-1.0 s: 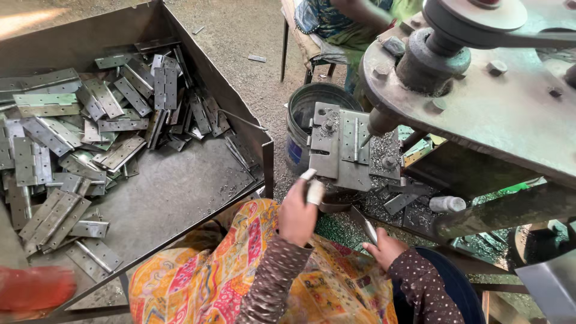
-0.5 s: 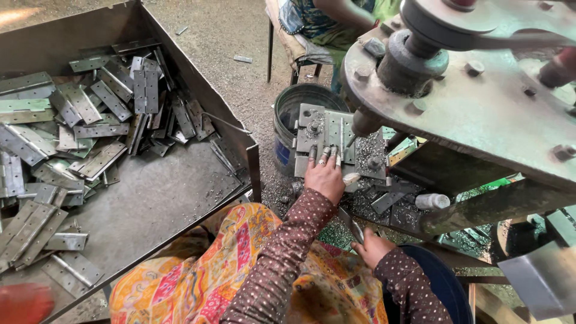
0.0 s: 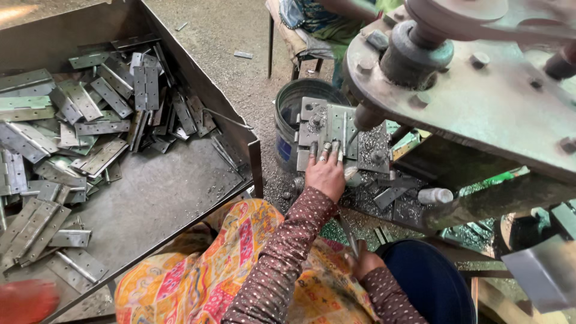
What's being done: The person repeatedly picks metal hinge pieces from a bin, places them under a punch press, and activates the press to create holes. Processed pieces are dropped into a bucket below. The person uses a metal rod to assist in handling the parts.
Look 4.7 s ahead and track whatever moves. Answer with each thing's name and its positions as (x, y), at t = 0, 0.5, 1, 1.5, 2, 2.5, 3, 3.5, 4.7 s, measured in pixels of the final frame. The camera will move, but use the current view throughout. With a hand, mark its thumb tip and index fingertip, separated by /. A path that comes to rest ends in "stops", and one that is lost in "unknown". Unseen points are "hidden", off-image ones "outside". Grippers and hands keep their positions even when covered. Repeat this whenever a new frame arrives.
steel hinge with holes: (342, 131) (342, 129) (345, 126) (341, 138) (345, 166) (332, 148) (343, 162) (342, 163) (341, 152)
metal press lever rod: (348, 236) (349, 243) (354, 236) (365, 232) (365, 232) (365, 232) (365, 232) (355, 234) (351, 234)
left hand: (339, 171)/(337, 165) (339, 160)/(335, 156) (338, 156)/(336, 154) (338, 179)/(335, 174) (359, 195)/(350, 186) (335, 169)/(318, 152) (342, 193)/(337, 178) (338, 187)/(335, 179) (337, 178)/(334, 171)
right hand: (349, 258)/(360, 249) (348, 259)/(358, 259) (354, 256)/(365, 256) (376, 222)/(386, 210) (387, 222)/(400, 212) (385, 221)/(397, 210) (364, 232)/(379, 216) (353, 250)/(365, 241) (351, 250)/(363, 242)

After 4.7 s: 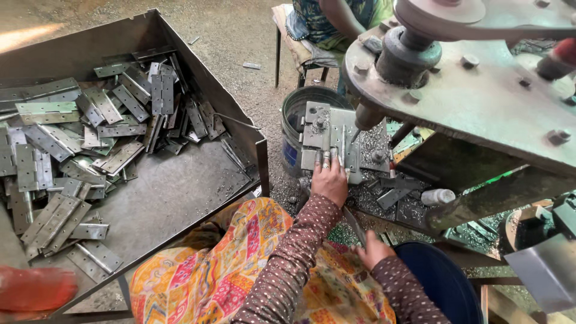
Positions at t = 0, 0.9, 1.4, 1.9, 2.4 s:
steel hinge with holes: (343, 145) (343, 134) (343, 130) (344, 123) (342, 132)
metal press lever rod: (355, 227) (352, 233) (357, 220) (359, 215) (356, 233)
left hand: (340, 171)/(337, 164) (341, 163)/(339, 155) (341, 164)/(339, 157) (342, 152)/(340, 148) (338, 166)/(340, 156)

